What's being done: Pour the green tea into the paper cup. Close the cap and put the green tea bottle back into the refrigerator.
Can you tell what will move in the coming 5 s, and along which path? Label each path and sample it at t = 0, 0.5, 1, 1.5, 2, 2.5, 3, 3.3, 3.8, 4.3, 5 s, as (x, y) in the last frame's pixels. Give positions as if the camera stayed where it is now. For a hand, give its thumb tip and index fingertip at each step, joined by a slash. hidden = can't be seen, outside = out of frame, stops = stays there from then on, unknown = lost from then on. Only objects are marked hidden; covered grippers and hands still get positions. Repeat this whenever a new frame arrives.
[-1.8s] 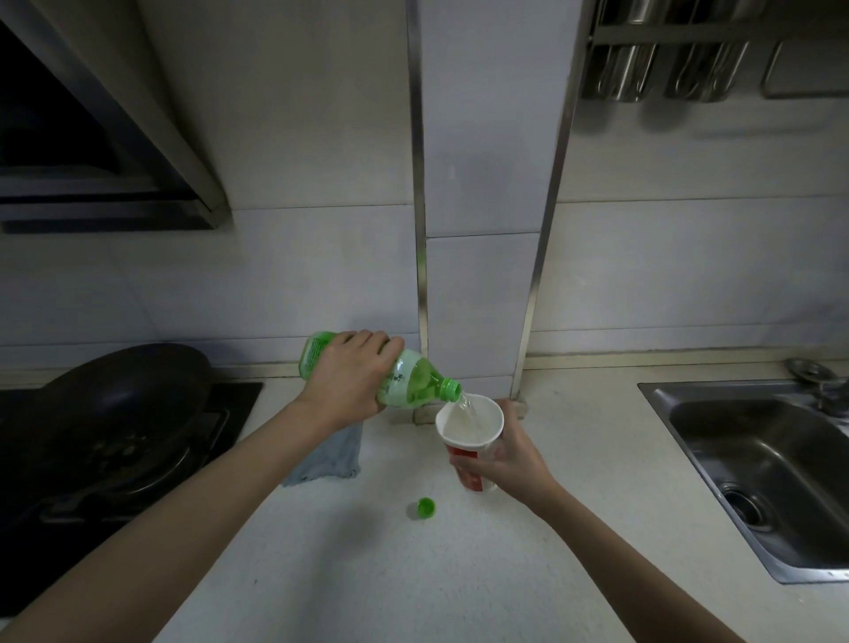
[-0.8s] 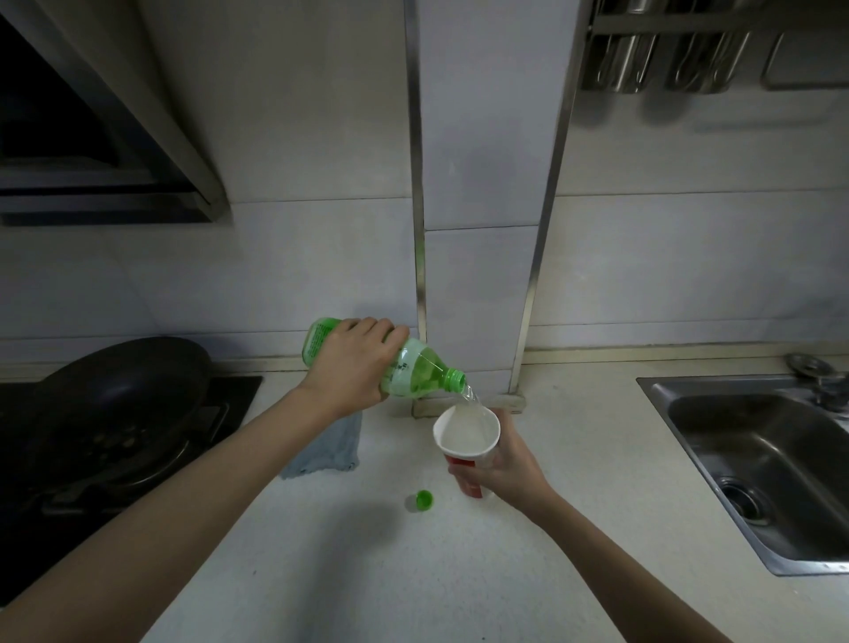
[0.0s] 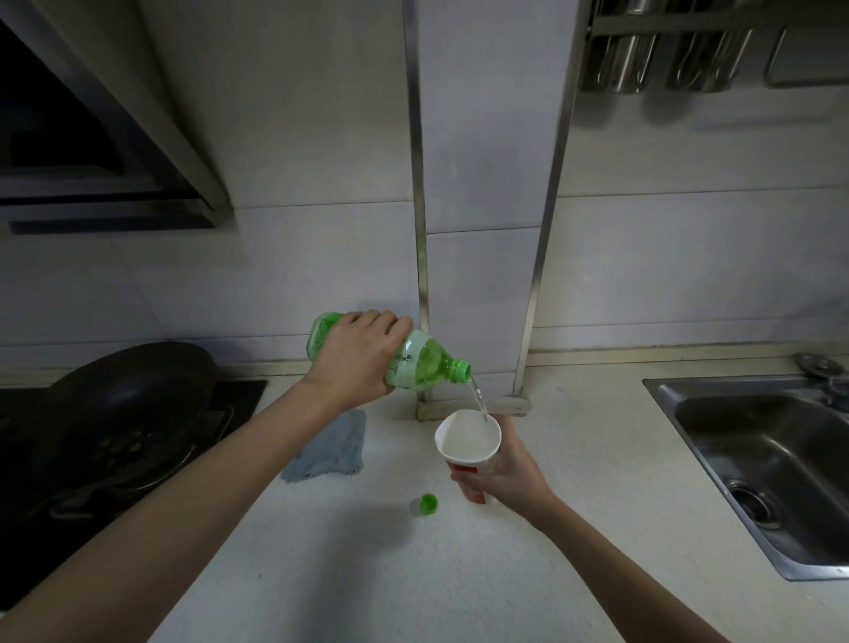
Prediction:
large green tea bottle: (387, 353) (388, 346) (388, 349) (388, 349) (396, 397) (390, 445) (388, 466) stops
green bottle cap: (428, 504) (428, 504) (428, 504) (428, 504) (428, 504) (428, 504) (428, 504) (428, 504) (428, 504) (422, 501) (421, 469)
red and white paper cup: (470, 452) (470, 452) (470, 458) (471, 465) (478, 463) (476, 466) (479, 467) (464, 468) stops
left hand: (389, 382)/(394, 339) (392, 376)/(397, 332) (391, 376)/(396, 333) (395, 379)/(393, 332) (415, 427)/(385, 379) (420, 452)/(379, 421) (412, 475)/(375, 444) (412, 486)/(373, 442) (413, 464)/(382, 431) (406, 469)/(379, 435) (405, 467)/(376, 429)
right hand: (452, 477)/(478, 425) (452, 477)/(478, 425) (454, 481)/(481, 427) (454, 487)/(481, 433) (461, 483)/(491, 434) (461, 482)/(486, 435) (460, 491)/(494, 443) (457, 485)/(495, 426) (423, 431)/(407, 392) (440, 513)/(426, 481) (423, 469)/(424, 454)

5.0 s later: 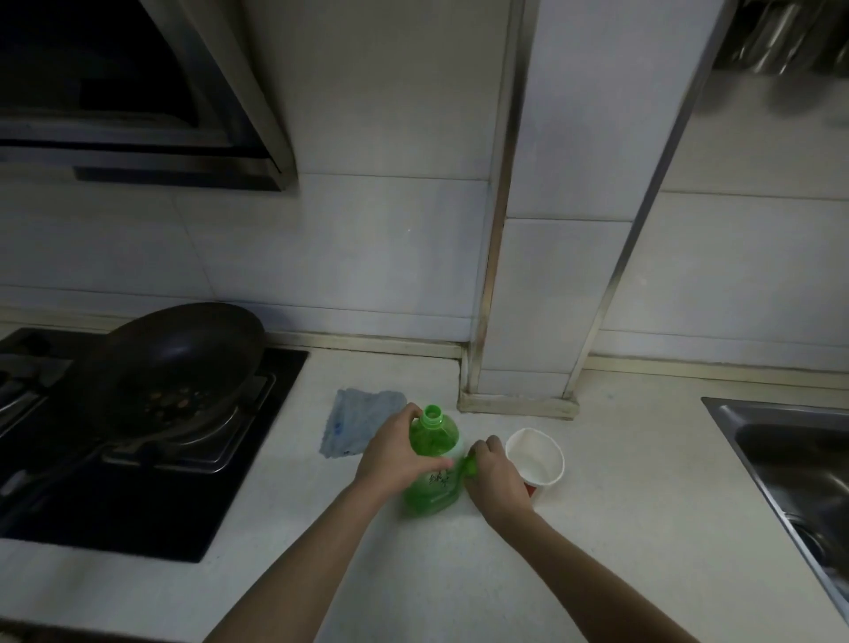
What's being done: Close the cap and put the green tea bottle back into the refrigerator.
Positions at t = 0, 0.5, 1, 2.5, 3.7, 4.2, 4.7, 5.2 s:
green bottle cap: (470, 465) (451, 412) (432, 413) (432, 414) hidden (425, 414) stops
right hand: (470, 464)/(471, 449) (453, 421)/(447, 392) (429, 421)/(427, 403) (424, 424)/(429, 406) (437, 404)/(437, 404) (415, 421)/(430, 402) (439, 408)/(436, 406) (477, 392)/(476, 413)

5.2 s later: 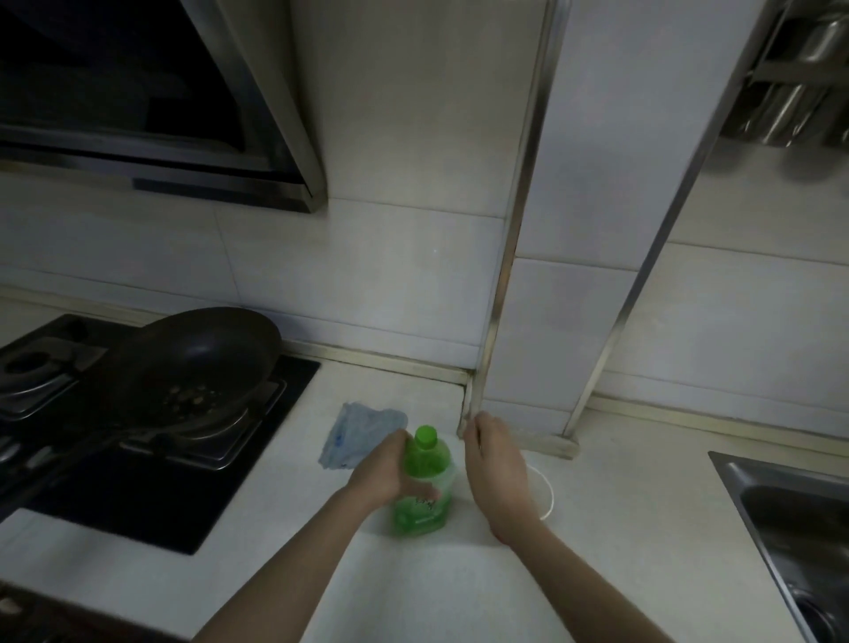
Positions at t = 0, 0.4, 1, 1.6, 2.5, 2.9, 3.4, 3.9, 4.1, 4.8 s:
large green tea bottle: (424, 485) (426, 479) (395, 469) (162, 450) hidden hidden hidden hidden hidden hidden
green bottle cap: (426, 435) (422, 436) (389, 414) (134, 369) hidden hidden hidden hidden hidden hidden
left hand: (447, 497)/(419, 448) (442, 496)/(421, 450) (415, 469)/(375, 430) (188, 440)/(128, 406) unknown
right hand: (471, 420)/(468, 440) (459, 496)/(456, 483) (443, 497)/(433, 503) (253, 447)/(231, 468) outside outside outside unknown

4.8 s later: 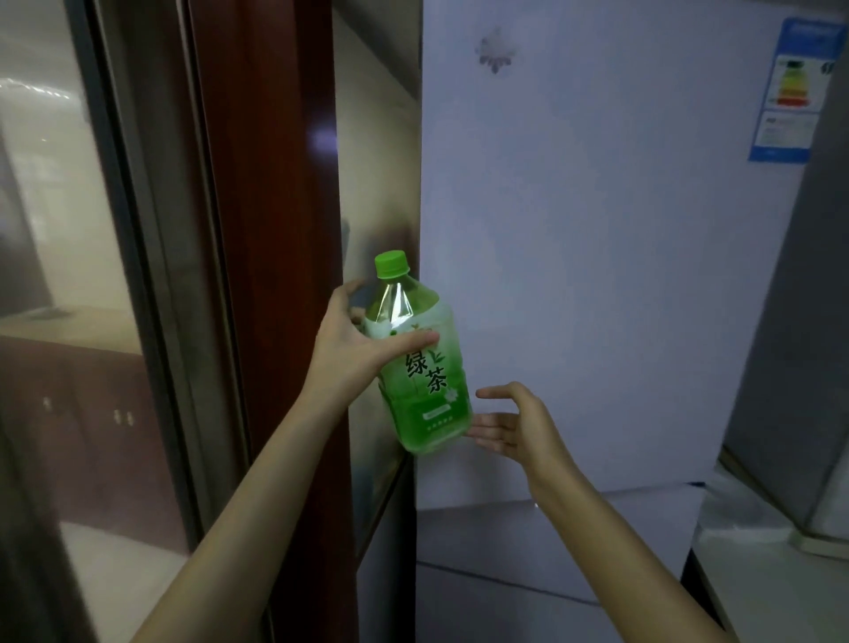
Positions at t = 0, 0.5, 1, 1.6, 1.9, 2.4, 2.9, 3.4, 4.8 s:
large green tea bottle: (418, 361) (437, 351) (436, 364) (467, 426) (530, 475) outside outside outside (542, 450)
green bottle cap: (391, 264) (414, 265) (416, 272) (462, 297) (511, 315) (738, 400) outside outside (529, 331)
white upper refrigerator door: (604, 245) (596, 253) (594, 256) (631, 262) (669, 275) (837, 297) outside outside outside
left hand: (439, 338)/(366, 276) (451, 323)/(436, 305) (450, 334)/(441, 317) (499, 395)/(486, 349) (566, 433)/(544, 385) outside/(754, 498) outside unknown
right hand: (496, 396)/(473, 397) (500, 378)/(479, 387) (507, 396)/(484, 403) (546, 463)/(514, 464) (615, 498)/(577, 478) outside/(730, 615) outside outside (592, 481)/(569, 487)

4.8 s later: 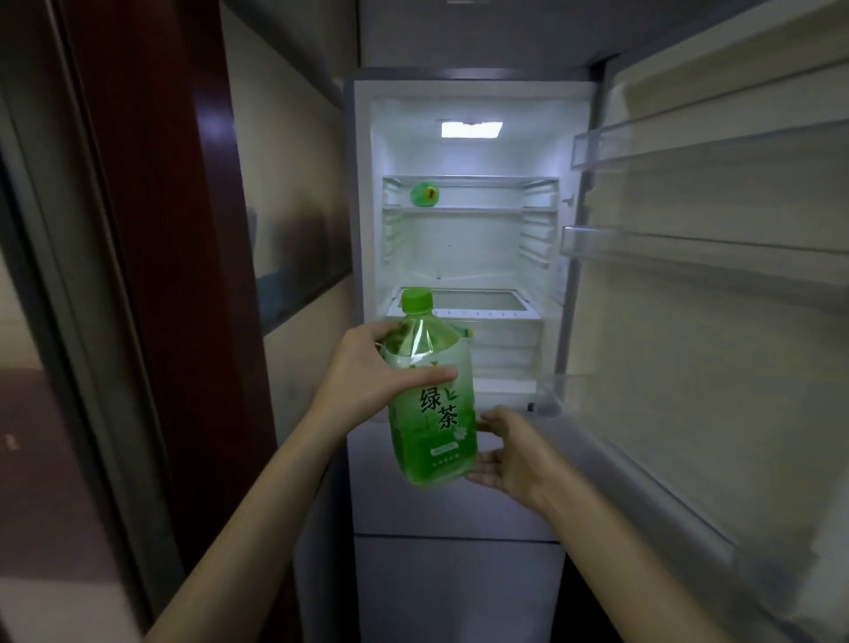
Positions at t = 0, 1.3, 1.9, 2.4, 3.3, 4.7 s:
large green tea bottle: (431, 395) (421, 274) (424, 268) stops
green bottle cap: (417, 300) (415, 232) (418, 229) (421, 229) (426, 228) (430, 230)
left hand: (449, 377)/(428, 340) (435, 266)/(414, 248) (436, 254)/(417, 235) (439, 252)/(421, 236) (434, 263)/(414, 248) (420, 310)/(410, 281)
right hand: (479, 420)/(463, 428) (441, 293)/(434, 297) (442, 277)/(434, 283) (440, 272)/(431, 283) (428, 288)/(435, 270) (453, 323)/(457, 299)

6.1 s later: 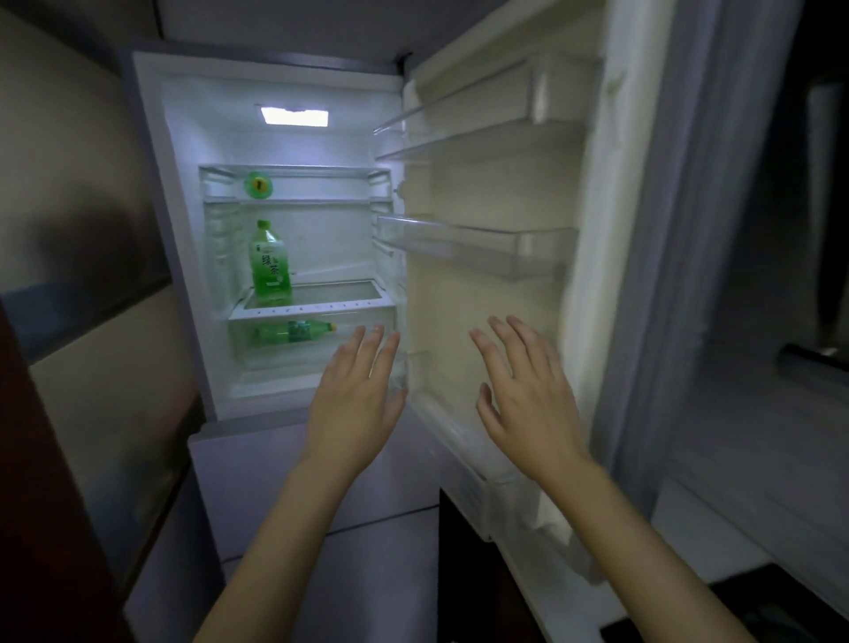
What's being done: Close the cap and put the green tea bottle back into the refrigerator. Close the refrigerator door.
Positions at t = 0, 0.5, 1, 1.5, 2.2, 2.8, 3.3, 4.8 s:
white upper refrigerator door: (544, 265) (591, 252) (593, 247) (437, 260) (296, 241) (282, 233) (301, 226) (273, 222)
left hand: (399, 387)/(387, 339) (555, 355)/(533, 294) (664, 295)/(626, 221) (471, 282)/(421, 194) (176, 292)/(116, 190) (153, 288)/(141, 224) (183, 249)/(159, 211) (229, 332)/(207, 297)
right hand: (494, 388)/(483, 331) (674, 385)/(740, 310) (648, 394)/(706, 326) (475, 442)/(476, 349) (226, 404)/(207, 324) (209, 365)/(188, 304) (216, 341)/(197, 289) (273, 359)/(290, 305)

